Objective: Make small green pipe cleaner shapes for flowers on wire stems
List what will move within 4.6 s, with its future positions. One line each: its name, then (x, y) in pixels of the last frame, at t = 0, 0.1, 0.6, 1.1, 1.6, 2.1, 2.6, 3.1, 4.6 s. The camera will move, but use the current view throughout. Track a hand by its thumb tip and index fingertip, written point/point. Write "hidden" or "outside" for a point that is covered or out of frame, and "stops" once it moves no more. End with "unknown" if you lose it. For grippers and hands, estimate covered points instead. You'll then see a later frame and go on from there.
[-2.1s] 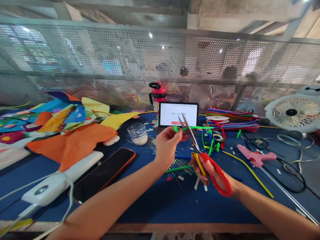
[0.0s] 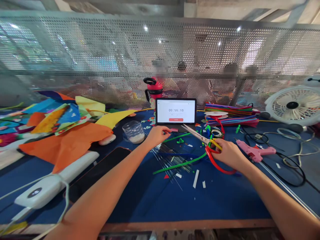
red and yellow scissors: (209, 143) (209, 145) (208, 153) (212, 159) stops
green pipe cleaner: (178, 137) (180, 136) (186, 122) (198, 142) (197, 138) (203, 154) (203, 154) (200, 157) (202, 152)
left hand: (172, 136)/(173, 135) (173, 138)/(172, 136) (171, 130)/(172, 131) (186, 142)/(188, 145) (195, 149)/(194, 139) (201, 163)/(198, 156) (200, 161)/(200, 160) (202, 164)/(200, 162) (204, 154)/(202, 159)
right hand: (211, 151)/(215, 150) (211, 153)/(215, 149) (213, 162)/(217, 156) (211, 146)/(211, 149) (199, 147)/(205, 154) (202, 147)/(205, 154) (204, 146)/(204, 152) (204, 149)/(205, 153) (203, 151)/(205, 150)

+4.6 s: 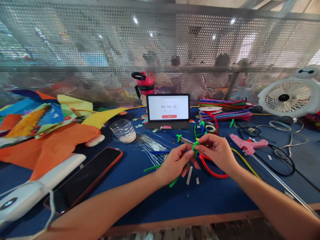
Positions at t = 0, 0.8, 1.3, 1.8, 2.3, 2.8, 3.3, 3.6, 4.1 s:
green pipe cleaner: (194, 149) (196, 153) (192, 153) (191, 148) (192, 146) (193, 150) (192, 154) (192, 153) (196, 162)
left hand: (196, 150)/(195, 156) (198, 155)/(198, 162) (190, 156)/(194, 148) (189, 155)/(188, 150) (186, 151)/(187, 152) (186, 153)/(186, 153) (188, 154)/(188, 143) (188, 143)/(188, 147) (194, 147)/(189, 156)
right hand: (195, 148)/(197, 146) (201, 138)/(200, 149) (193, 155)/(195, 157) (195, 153)/(194, 152) (196, 145)/(191, 140) (194, 146)/(196, 153) (193, 149)/(196, 154) stops

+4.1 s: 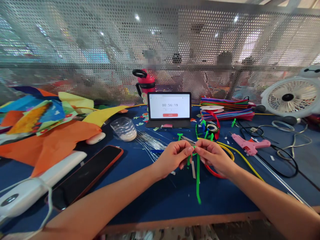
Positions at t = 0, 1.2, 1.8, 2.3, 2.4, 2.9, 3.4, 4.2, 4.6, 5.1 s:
green pipe cleaner: (198, 161) (194, 149) (196, 153) (197, 155) (196, 156) (197, 155) (196, 159) (194, 156) (195, 155) (196, 153)
left hand: (195, 147)/(190, 156) (189, 156)/(191, 154) (194, 160)/(189, 161) (196, 161)/(191, 162) (197, 161)/(192, 164) (193, 160)/(191, 162) (193, 165)/(194, 168) (192, 162)/(192, 164) (194, 159)/(189, 161) (196, 153)/(189, 156)
right hand: (195, 148)/(196, 153) (196, 146)/(198, 148) (197, 146)/(200, 151) (197, 146)/(199, 151) (196, 149)/(199, 152) (199, 148)/(203, 153) (197, 155)/(201, 158) (197, 150)/(198, 156) stops

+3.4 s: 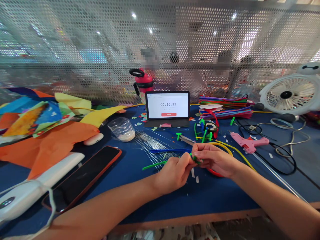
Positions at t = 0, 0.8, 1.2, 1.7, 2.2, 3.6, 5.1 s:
green pipe cleaner: (194, 159) (193, 155) (194, 154) (194, 153) (194, 151) (194, 152) (192, 158)
left hand: (191, 164)/(193, 168) (191, 161)/(191, 163) (193, 158)/(187, 160) (195, 152)/(188, 156) (193, 151)/(188, 157) (192, 151)/(188, 158) (197, 152)/(193, 160)
right hand: (195, 154)/(200, 157) (195, 149)/(197, 155) (195, 148)/(197, 154) (195, 147)/(197, 153) (196, 145)/(196, 150) (198, 141)/(197, 151) (192, 156)/(195, 155)

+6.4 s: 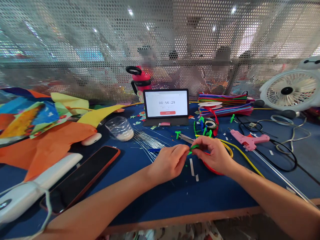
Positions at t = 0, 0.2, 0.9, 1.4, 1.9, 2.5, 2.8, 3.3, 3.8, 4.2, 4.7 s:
green pipe cleaner: (191, 151) (194, 155) (194, 150) (196, 154) (194, 154) (193, 151) (193, 151) (194, 150) (194, 150) (197, 153) (195, 151)
left hand: (187, 153)/(189, 155) (194, 155)/(192, 161) (186, 156)/(189, 158) (193, 157)/(192, 162) (194, 156)/(191, 161) (197, 158)/(193, 156) (191, 158)/(192, 158) (193, 151)/(192, 155) (186, 153)/(190, 156) (193, 153)/(190, 159) (189, 153)/(189, 156)
right hand: (192, 151)/(192, 150) (200, 155)/(195, 158) (193, 153)/(193, 155) (200, 157)/(196, 147) (196, 154)/(196, 159) (195, 148)/(196, 152) (195, 149)/(196, 153) (196, 149)/(196, 152) (196, 149)/(194, 153) (198, 161)/(196, 148) (194, 152)/(196, 156)

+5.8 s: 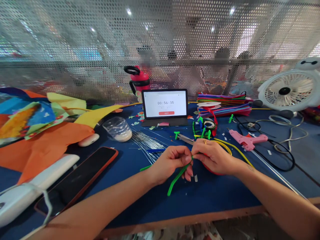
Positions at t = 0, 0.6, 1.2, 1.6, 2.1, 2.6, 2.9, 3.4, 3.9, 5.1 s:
green pipe cleaner: (182, 171) (190, 164) (191, 171) (191, 173) (192, 173) (191, 167) (189, 171) (188, 171) (189, 171) (193, 167)
left hand: (195, 157)/(190, 164) (195, 155)/(192, 155) (198, 161)/(192, 163) (199, 162)/(193, 165) (199, 162)/(196, 166) (192, 152)/(191, 156) (193, 154)/(191, 159) (194, 155)/(191, 162) (192, 153)/(192, 159) (187, 149)/(188, 154)
right hand: (194, 155)/(195, 161) (195, 142)/(197, 147) (194, 147)/(198, 157) (192, 150)/(199, 157) (193, 152)/(200, 158) (194, 151)/(191, 147) (194, 153)/(190, 150) (194, 155)/(189, 153) (194, 149)/(194, 152) (193, 149)/(193, 154)

